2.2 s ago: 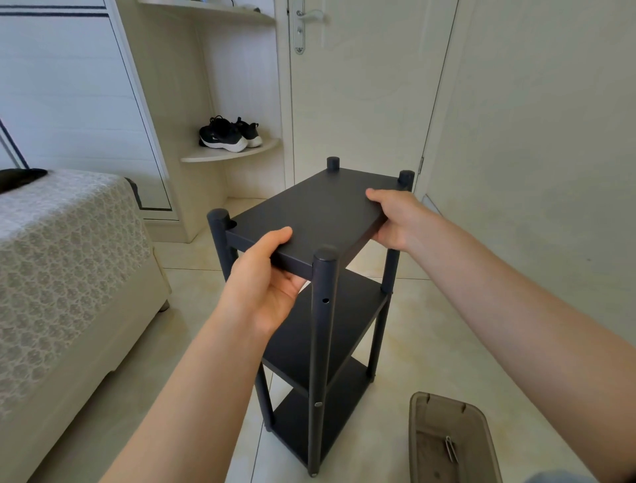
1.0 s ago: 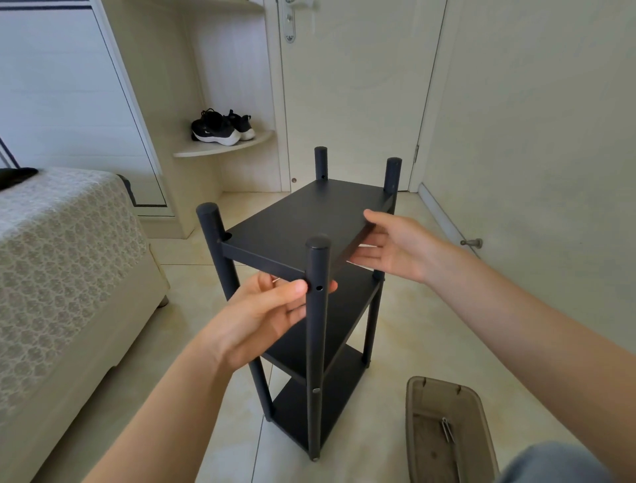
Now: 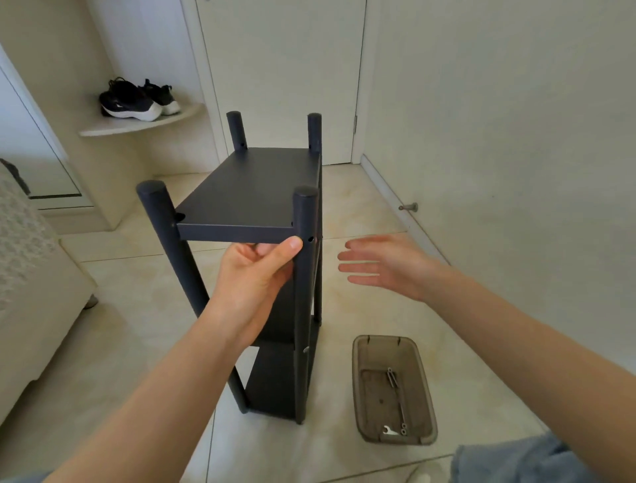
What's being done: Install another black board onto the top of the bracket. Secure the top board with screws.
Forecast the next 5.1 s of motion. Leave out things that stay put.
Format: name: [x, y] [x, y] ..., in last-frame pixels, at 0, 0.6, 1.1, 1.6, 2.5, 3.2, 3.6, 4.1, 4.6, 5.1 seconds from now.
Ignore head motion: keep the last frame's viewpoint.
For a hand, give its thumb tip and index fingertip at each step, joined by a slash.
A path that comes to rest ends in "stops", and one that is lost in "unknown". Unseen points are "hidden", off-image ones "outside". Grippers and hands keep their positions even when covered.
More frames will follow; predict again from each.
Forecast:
black top board: [256, 189] [258, 199] [255, 201] [255, 203] [254, 207] [251, 203] [243, 198] [248, 192] stops
black shelf rack frame: [283, 304] [284, 311] [282, 312] [280, 315] [281, 308] [277, 317] [266, 326] [270, 315] stops
translucent brown plastic box: [393, 388] [393, 388] [367, 396] [350, 411] stops
silver screw: hidden hidden hidden hidden hidden [346, 391] [331, 355] [307, 278] [321, 247] [321, 249]
left hand: [296, 244]/[283, 263] [296, 244]/[290, 264] [297, 244]/[296, 242] [300, 245]/[297, 244] [295, 250]/[296, 241] [295, 250]/[296, 240] [299, 247]/[295, 244] [294, 246]/[294, 249] [287, 245]/[296, 249] [291, 242]/[301, 245]
right hand: [346, 247]/[346, 246] [356, 379]/[366, 382] [329, 420]/[340, 415] [332, 396]/[340, 409] [345, 397]/[343, 400] [345, 406]/[347, 407] [333, 352]/[336, 348] [316, 286]/[320, 280] [324, 260]/[330, 253] [320, 263]/[327, 256]

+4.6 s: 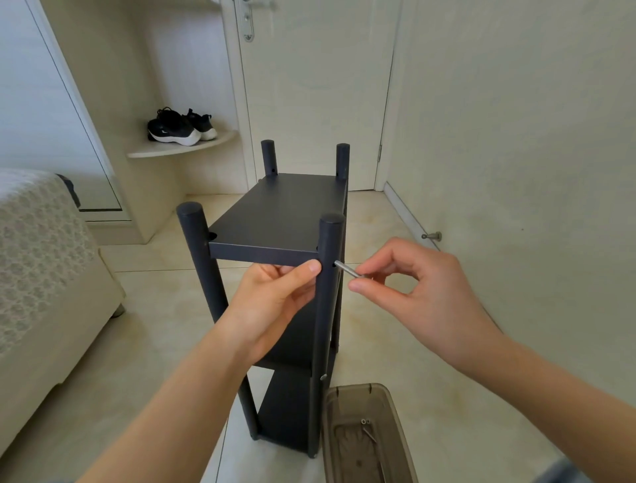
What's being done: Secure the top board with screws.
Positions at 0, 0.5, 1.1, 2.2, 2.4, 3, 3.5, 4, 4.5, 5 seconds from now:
silver screw: [348, 270] [347, 272] [344, 272] [338, 269] [339, 268] [337, 268] stops
left hand: [313, 267]/[320, 271] [318, 263]/[327, 267] [318, 262]/[326, 272] [317, 263]/[327, 271] [317, 263]/[326, 272] [316, 264]/[327, 273] [317, 264]/[327, 271] [317, 263]/[330, 268] [317, 264]/[324, 272] [297, 261]/[293, 275]
right hand: [350, 282]/[357, 276] [346, 286]/[353, 279] [342, 285]/[348, 278] [330, 275]/[336, 268] [333, 273]/[335, 268] [329, 272]/[336, 269] [328, 270]/[334, 264] [333, 272]/[340, 268] [332, 263]/[336, 234] [334, 271]/[322, 233]

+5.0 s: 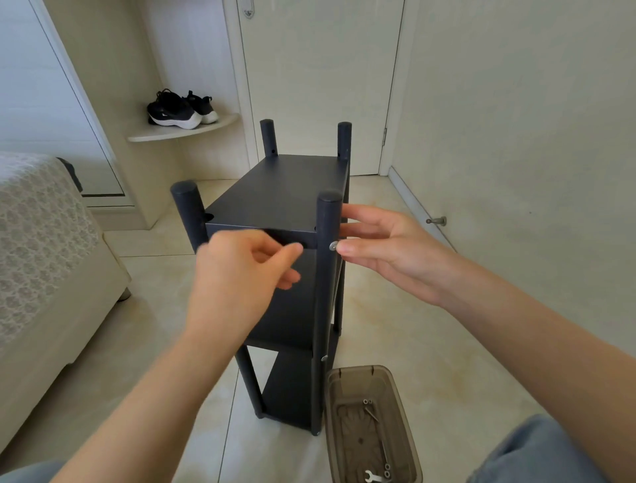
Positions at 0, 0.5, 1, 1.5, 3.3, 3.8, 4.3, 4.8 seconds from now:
black top board: [284, 194] [286, 190] [286, 188] [283, 188] [303, 203] [304, 200] [307, 200] [274, 185]
black shelf rack frame: [294, 311] [294, 312] [297, 315] [295, 315] [315, 289] [321, 289] [324, 288] [286, 299]
translucent brown plastic box: [372, 426] [372, 426] [372, 426] [372, 426] [372, 426] [353, 402] [334, 378] [334, 378]
left hand: [299, 240]/[294, 255] [343, 246]/[330, 210] [335, 245]/[327, 214] [337, 240]/[326, 217] [341, 240]/[321, 211] [337, 241]/[320, 208] [341, 243]/[334, 226] [326, 236]/[320, 218]
right hand: [336, 251]/[325, 212] [335, 248]/[323, 213] [328, 211]/[310, 219] [344, 236]/[328, 244] [377, 396]/[371, 387] unknown

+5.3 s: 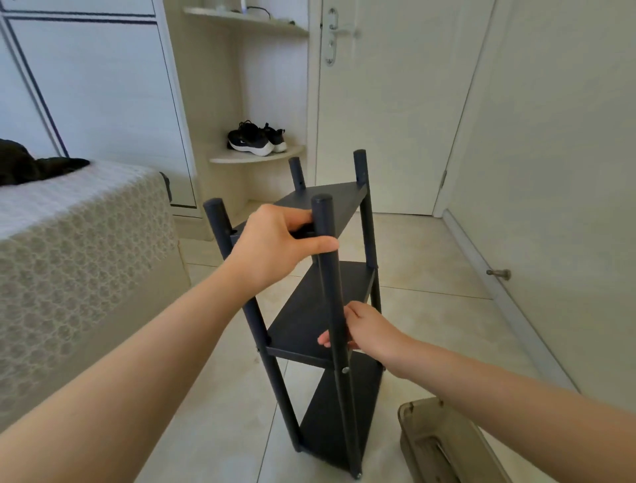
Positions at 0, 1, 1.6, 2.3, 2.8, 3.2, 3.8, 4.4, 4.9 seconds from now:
black top board: [303, 206] [184, 336] [185, 395] [186, 400] [189, 400] stops
black shelf rack frame: [316, 311] [261, 336] [261, 370] [263, 375] [263, 370] [262, 365] [259, 364] [263, 368] [261, 370]
silver screw: hidden hidden hidden [186, 466] [187, 478] [190, 475] [193, 467] [196, 475] [198, 478]
small silver nut: hidden hidden hidden hidden hidden hidden [245, 377] [202, 339] [203, 340]
left hand: [335, 242]/[333, 228] [178, 361]/[181, 356] [194, 452]/[186, 438] [183, 471]/[180, 454] [185, 477]/[182, 458] [186, 469]/[184, 470] [199, 474]/[194, 410] [198, 466]/[207, 428] [199, 468]/[206, 432]
right hand: [338, 307]/[327, 315] [262, 340]/[263, 351] [266, 390]/[269, 397] [266, 409]/[268, 410] [261, 426]/[266, 428] [253, 417]/[258, 423] [242, 383]/[238, 378] [197, 346]/[201, 339] [199, 348]/[206, 339]

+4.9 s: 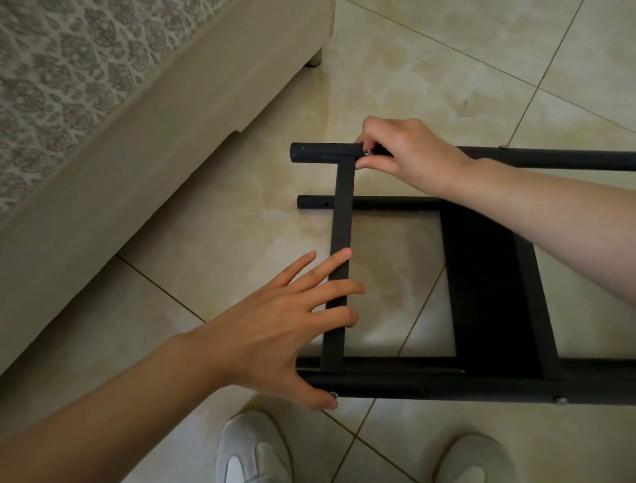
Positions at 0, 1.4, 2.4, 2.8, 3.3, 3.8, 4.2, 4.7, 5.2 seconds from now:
black top board: [339, 259] [333, 267] [325, 273] [325, 271] [333, 266] stops
black shelf rack frame: [497, 279] [500, 273] [498, 278] [499, 278] [506, 268] [500, 267] [494, 264] stops
left hand: [344, 399]/[353, 324] [353, 160]/[335, 154] [339, 157]/[334, 152] [345, 182]/[337, 131] [354, 379]/[359, 279] [343, 395]/[350, 292] [341, 391]/[346, 295] stops
right hand: [356, 165]/[373, 152] [372, 139]/[389, 136] [372, 138]/[389, 135] [373, 145]/[387, 143] [362, 267]/[364, 264] [349, 333]/[339, 326] [340, 344]/[335, 349] [328, 354]/[320, 357] [330, 360]/[319, 367]

